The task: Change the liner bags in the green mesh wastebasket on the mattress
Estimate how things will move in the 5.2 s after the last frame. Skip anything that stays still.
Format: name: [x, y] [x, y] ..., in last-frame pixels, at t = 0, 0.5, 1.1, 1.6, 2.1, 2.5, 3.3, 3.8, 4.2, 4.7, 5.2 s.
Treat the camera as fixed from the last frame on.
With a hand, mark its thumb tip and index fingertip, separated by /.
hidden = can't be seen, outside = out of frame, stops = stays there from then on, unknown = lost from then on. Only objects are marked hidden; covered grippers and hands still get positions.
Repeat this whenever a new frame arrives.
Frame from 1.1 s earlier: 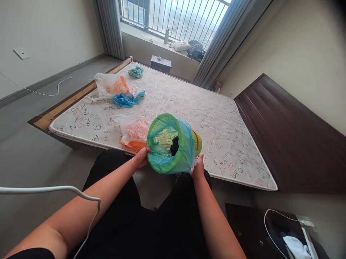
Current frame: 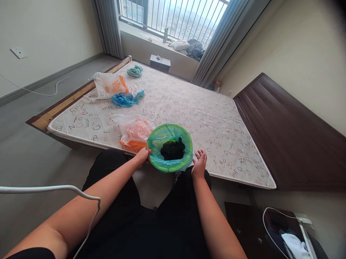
right hand: [205, 153]/[201, 149] [195, 151]/[196, 145] [196, 151]/[192, 146] [196, 152]/[189, 148] [194, 151]/[187, 147] stops

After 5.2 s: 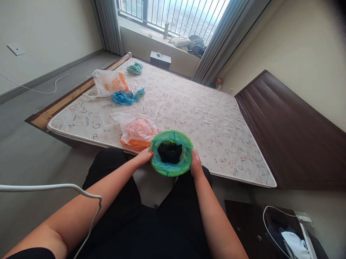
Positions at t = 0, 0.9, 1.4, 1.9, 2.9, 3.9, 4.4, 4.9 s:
left hand: [157, 155]/[158, 151] [155, 156]/[158, 152] [155, 156]/[158, 151] [155, 156]/[159, 151] [158, 157]/[160, 152] [161, 155]/[159, 149] [154, 143]/[156, 143] [153, 141]/[156, 139]
right hand: [193, 150]/[189, 148] [193, 150]/[189, 148] [192, 150]/[188, 148] [192, 150]/[188, 148] [169, 158]/[167, 151] [172, 152]/[170, 146] [189, 151]/[189, 148] [184, 154]/[184, 151]

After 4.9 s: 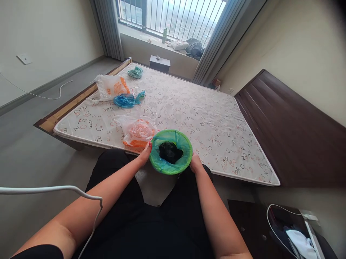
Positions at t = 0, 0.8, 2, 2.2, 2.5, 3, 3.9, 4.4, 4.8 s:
green mesh wastebasket: [171, 152] [170, 148] [165, 141] [161, 137] [163, 138] [165, 138] [172, 152] [176, 151] [163, 149]
blue liner bag with red drawstring: [171, 153] [173, 151] [168, 146] [166, 143] [166, 145] [171, 144] [173, 152] [180, 152] [176, 147]
crumpled black item: [170, 153] [171, 149] [169, 143] [166, 139] [167, 141] [168, 142] [169, 149] [171, 148] [167, 144]
left hand: [154, 141]/[158, 139] [155, 148]/[156, 146] [151, 144]/[152, 142] [149, 144]/[150, 141] [150, 144]/[152, 142] [153, 143]/[153, 142] [161, 150]/[161, 147] [164, 153]/[159, 142] unknown
right hand: [184, 153]/[184, 151] [195, 149]/[196, 151] [183, 159]/[180, 154] [181, 161]/[177, 157] [176, 159]/[173, 155] [195, 154]/[195, 152] [206, 138]/[208, 138] [164, 156]/[166, 148] [154, 152]/[152, 152]

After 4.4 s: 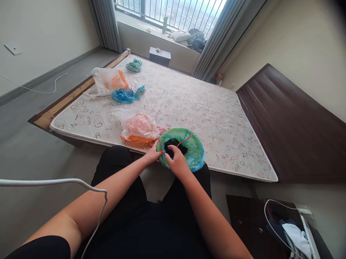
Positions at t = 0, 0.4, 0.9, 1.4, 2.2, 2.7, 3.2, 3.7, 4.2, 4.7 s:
green mesh wastebasket: [181, 151] [167, 149] stops
blue liner bag with red drawstring: [183, 150] [179, 145] [181, 137] [175, 140] [169, 143] [170, 148] [170, 149] [170, 148] [164, 155] [163, 154]
crumpled black item: [174, 147] [171, 144] [171, 144] [168, 142] hidden hidden [167, 148] [165, 151] [163, 154] [162, 155]
right hand: [167, 154]/[168, 146] [157, 151]/[154, 150] [178, 142]/[175, 141] [199, 138]/[198, 137] [186, 140]/[188, 135] [177, 147]/[176, 144] [177, 141]/[175, 141] [189, 135]/[187, 136] [175, 143]/[179, 130] [179, 140]/[182, 132]

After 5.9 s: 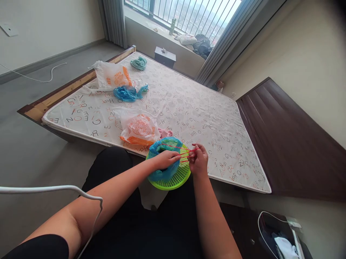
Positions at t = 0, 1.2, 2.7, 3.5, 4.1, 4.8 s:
left hand: [182, 157]/[176, 163] [180, 158]/[177, 158] [181, 150]/[182, 148] [174, 157]/[177, 159] [174, 149]/[177, 148] [173, 146]/[176, 144]
right hand: [195, 145]/[193, 145] [203, 147]/[194, 145] [192, 149]/[190, 150] stops

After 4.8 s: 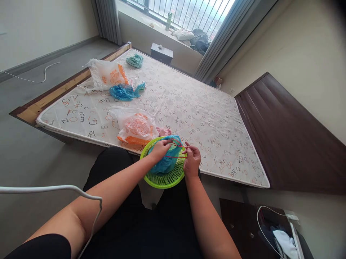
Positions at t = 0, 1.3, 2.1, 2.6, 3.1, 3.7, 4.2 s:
left hand: [171, 144]/[175, 143] [174, 153]/[176, 154] [182, 164]/[177, 165] [180, 163]/[173, 166] [180, 158]/[176, 162] [177, 158]/[176, 162] [179, 152]/[178, 156]
right hand: [188, 148]/[188, 148] [178, 149]/[178, 143] [182, 148]/[184, 143] [181, 148]/[181, 145] [187, 150]/[183, 145] [184, 148]/[186, 142] [183, 147]/[183, 149]

